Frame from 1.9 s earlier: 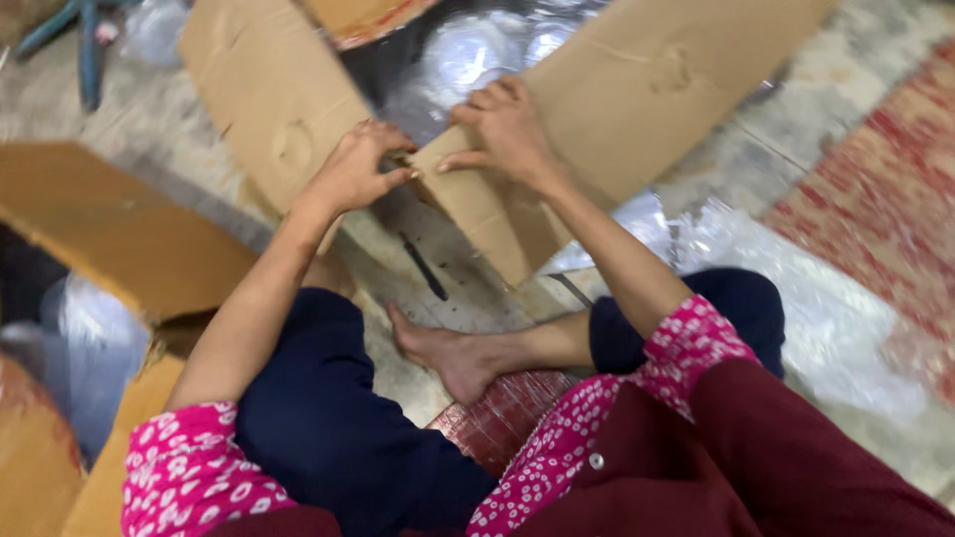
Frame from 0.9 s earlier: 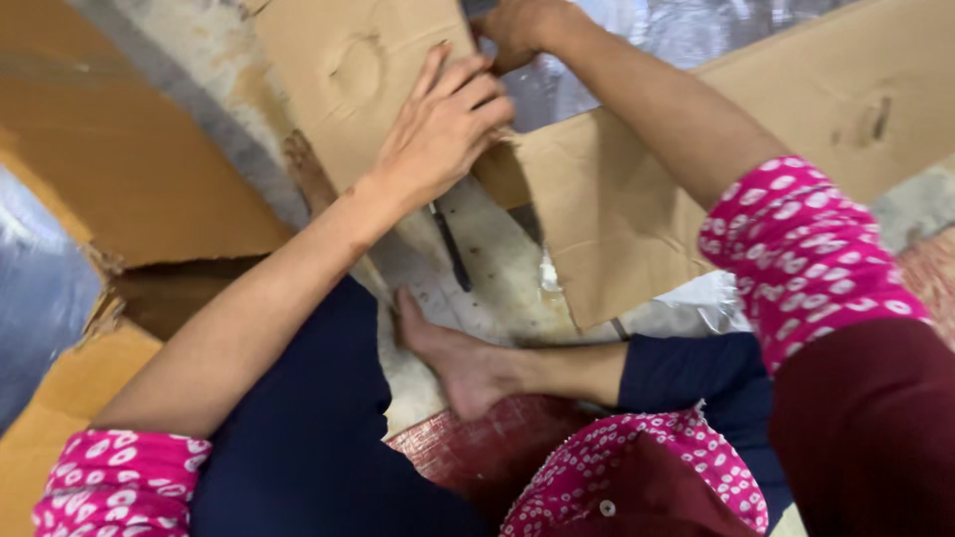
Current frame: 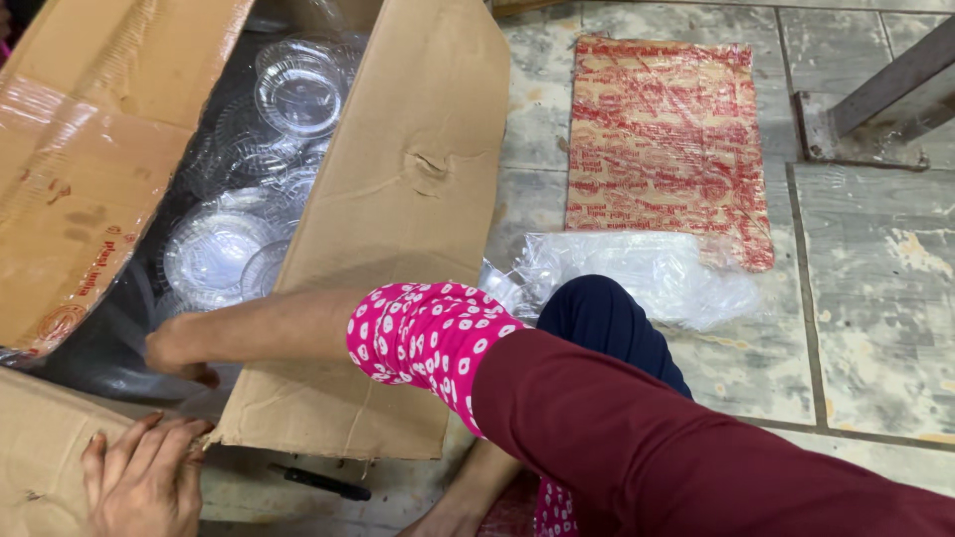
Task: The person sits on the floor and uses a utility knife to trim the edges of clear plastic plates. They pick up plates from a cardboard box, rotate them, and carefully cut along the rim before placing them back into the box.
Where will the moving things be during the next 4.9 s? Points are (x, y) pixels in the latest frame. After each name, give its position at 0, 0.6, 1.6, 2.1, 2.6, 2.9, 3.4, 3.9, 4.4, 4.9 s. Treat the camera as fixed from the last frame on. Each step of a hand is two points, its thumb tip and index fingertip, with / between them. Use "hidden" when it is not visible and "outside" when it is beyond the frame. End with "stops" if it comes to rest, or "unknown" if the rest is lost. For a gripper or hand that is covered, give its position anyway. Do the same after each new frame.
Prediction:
clear ribbed plastic plate: hidden hidden hidden hidden (146, 200) (431, 326) (468, 375) (480, 342) (376, 355) (338, 321)
clear ribbed plastic plate: hidden hidden hidden hidden (146, 200) (431, 326) (468, 375) (476, 342) (357, 295) hidden
left hand: (196, 446)/(198, 421) (204, 423)/(202, 401) (238, 409)/(241, 390) (252, 407)/(254, 385) (247, 393)/(258, 357) (240, 419)/(244, 382) (207, 419)/(222, 389) (258, 373)/(266, 342) (339, 380)/(348, 354) (275, 345)/(277, 326)
right hand: (234, 393)/(199, 369) (187, 350)/(169, 341) (185, 328)/(174, 323) (129, 303)/(108, 281) (176, 154)/(172, 181) (446, 290)/(437, 296) (456, 335)/(460, 349) (471, 304)/(468, 317) (390, 291)/(385, 301) (302, 493)/(300, 488)

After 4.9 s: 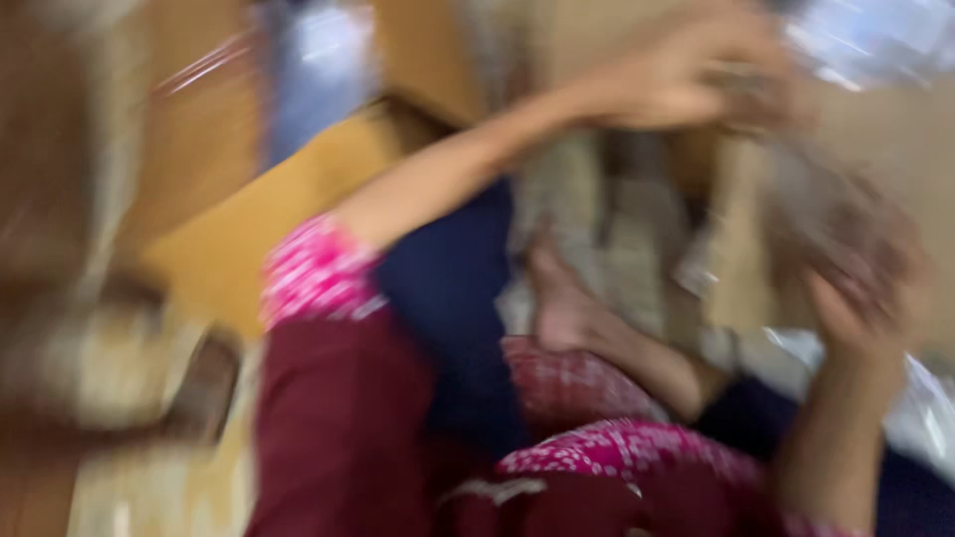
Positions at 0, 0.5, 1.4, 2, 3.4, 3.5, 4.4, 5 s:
clear ribbed plastic plate: (813, 194) (835, 182) (822, 183) (793, 169) (776, 164) (778, 165) (788, 159) (780, 160)
clear ribbed plastic plate: hidden hidden (853, 186) (798, 169) (778, 166) (780, 168) (790, 163) (782, 163)
left hand: (766, 127)/(799, 121) (794, 120)/(799, 104) (722, 79)/(791, 80) (714, 114)/(777, 64) (710, 117)/(750, 43) (714, 115)/(755, 39) (712, 105)/(775, 5) (713, 99)/(770, 12)
right hand: (583, 205)/(582, 200) (661, 194)/(672, 149) (883, 228)/(953, 171) (844, 239)/(919, 163) (877, 283)/(890, 187) (874, 278)/(886, 184) (870, 268)/(940, 227) (856, 260)/(940, 203)

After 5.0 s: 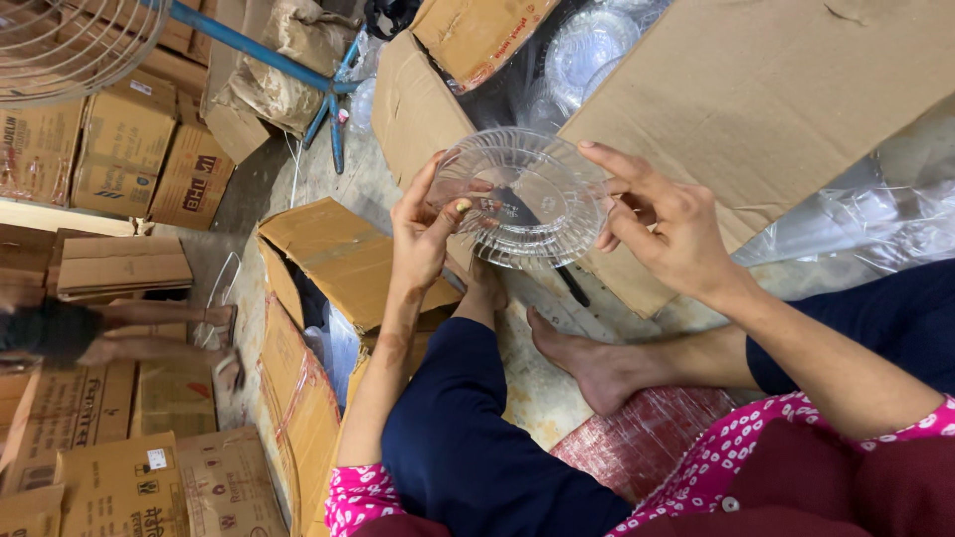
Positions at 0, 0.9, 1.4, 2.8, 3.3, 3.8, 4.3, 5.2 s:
clear ribbed plastic plate: (516, 198) (518, 212) (506, 217) (496, 161) (482, 178) (431, 189) (373, 183) (507, 234)
clear ribbed plastic plate: (519, 198) (522, 209) (581, 108) hidden hidden hidden hidden hidden
black utility knife: (570, 283) (570, 283) (570, 283) (570, 283) (554, 296) (523, 290) (515, 271) (639, 167)
left hand: (466, 203)/(451, 151) (463, 206)/(449, 144) (450, 208)/(446, 153) (449, 154)/(468, 139) (432, 169)/(453, 157) (388, 195)/(399, 182) (337, 206)/(350, 190) (463, 215)/(473, 221)
right hand: (610, 202)/(589, 149) (598, 215)/(590, 149) (673, 138)/(707, 67) (517, 304)/(504, 272) (532, 314)/(526, 292) (521, 301)/(510, 286) (518, 310)/(502, 295) (625, 167)/(614, 142)

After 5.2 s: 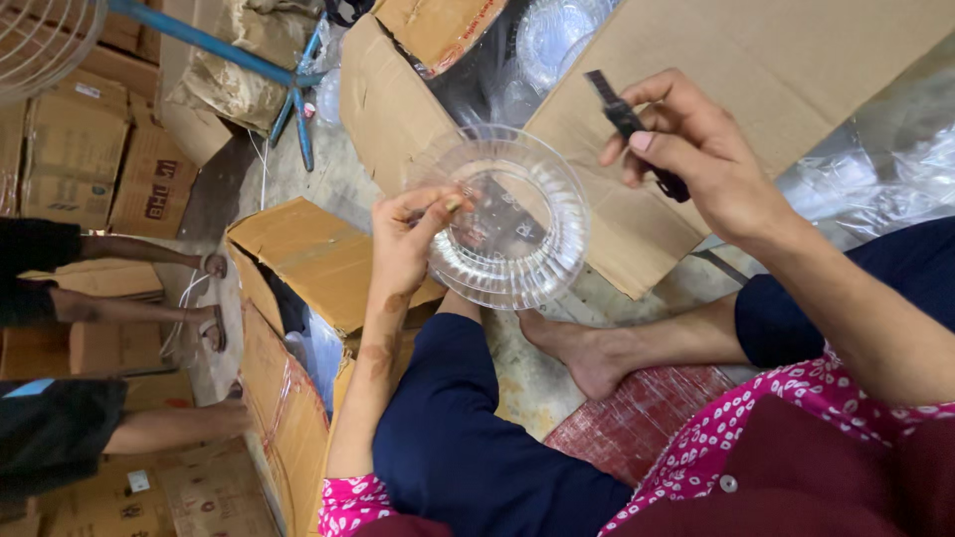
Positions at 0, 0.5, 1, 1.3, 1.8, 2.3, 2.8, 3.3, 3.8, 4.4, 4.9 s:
clear ribbed plastic plate: (504, 218) (523, 243) (525, 265) (522, 278) (510, 266) (517, 281) (512, 278) (514, 274) (514, 268) (484, 222) (514, 249)
black utility knife: (637, 137) (618, 163) (594, 192) (583, 203) (594, 213) (590, 204) (591, 210) (586, 204) (585, 197) (588, 224) (595, 172)
left hand: (456, 201)/(467, 206) (487, 210)/(498, 210) (496, 222)/(501, 229) (501, 233)/(502, 247) (478, 213)/(483, 231) (494, 218)/(493, 247) (484, 224)/(486, 245) (485, 211)/(486, 239) (484, 210)/(485, 235) (441, 181)/(451, 215) (478, 192)/(487, 214)
right hand: (636, 133)/(620, 107) (618, 161)/(595, 161) (589, 199)/(570, 168) (581, 210)/(562, 185) (587, 222)/(568, 214) (580, 215)/(568, 205) (578, 224)/(570, 217) (578, 217)/(571, 213) (578, 212)/(569, 208) (576, 232)/(564, 228) (587, 182)/(578, 175)

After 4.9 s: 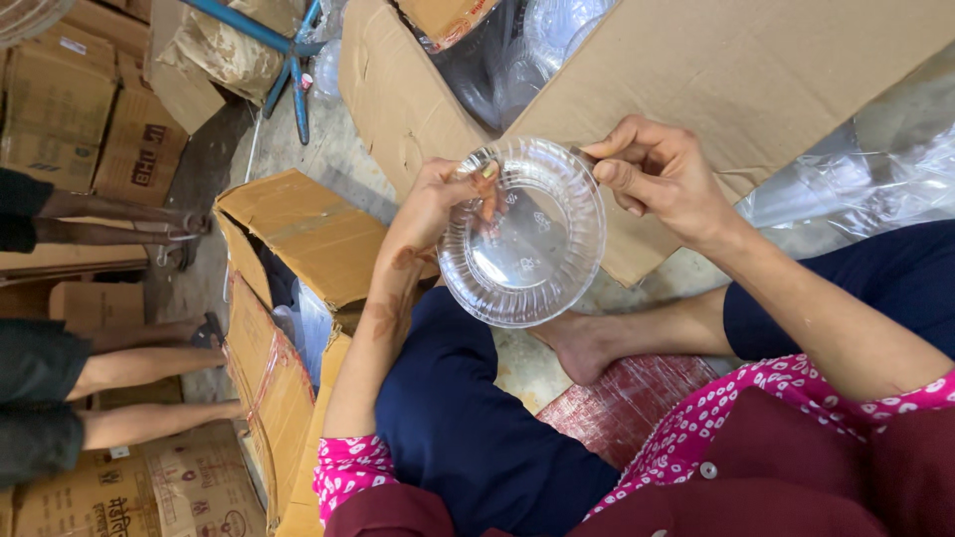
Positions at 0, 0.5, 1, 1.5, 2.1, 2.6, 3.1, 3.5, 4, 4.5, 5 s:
clear ribbed plastic plate: (521, 233) (527, 230) (525, 230) (472, 173) (517, 220) (520, 221) (509, 211) (516, 234) (514, 232) (494, 189) (499, 198)
black utility knife: (603, 161) (609, 164) (604, 168) (600, 210) (610, 155) (612, 165) (620, 149) (604, 164) (598, 172) (620, 152) (599, 169)
left hand: (488, 173)/(495, 196) (495, 173)/(498, 196) (494, 173)/(494, 199) (442, 146)/(449, 174) (481, 163)/(485, 193) (483, 169)/(488, 194) (463, 162)/(470, 186) (486, 171)/(487, 202) (485, 175)/(486, 203) (450, 149)/(460, 181) (453, 154)/(461, 186)
right hand: (601, 169)/(591, 161) (606, 173)/(594, 167) (604, 177)/(592, 174) (598, 220)/(586, 216) (611, 162)/(602, 157) (605, 169)/(602, 166) (609, 170)/(605, 163) (601, 173)/(598, 168) (599, 184)/(592, 182) (606, 178)/(600, 172) (595, 179)/(592, 173)

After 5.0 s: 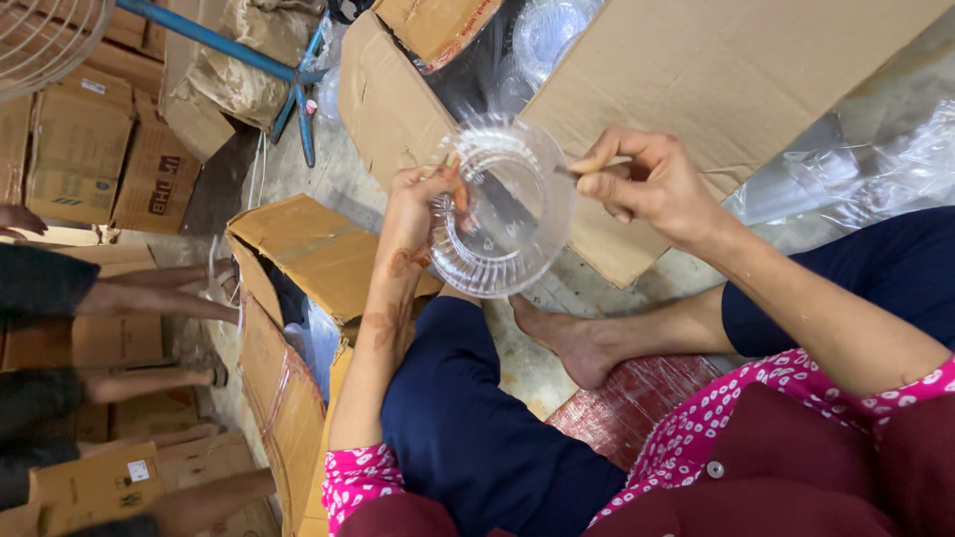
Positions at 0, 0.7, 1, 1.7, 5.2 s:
clear ribbed plastic plate: (497, 207) (506, 218) (455, 174) (496, 200) (580, 251)
black utility knife: (589, 175) (590, 171) (579, 233) (592, 169) hidden
left hand: (450, 167)/(459, 198) (459, 178)/(466, 204) (418, 160)/(431, 181) (451, 167)/(460, 189) unknown
right hand: (586, 184)/(583, 178) (588, 181)/(584, 175) (566, 245)/(560, 236) (586, 174)/(585, 169) (652, 287)/(645, 249)

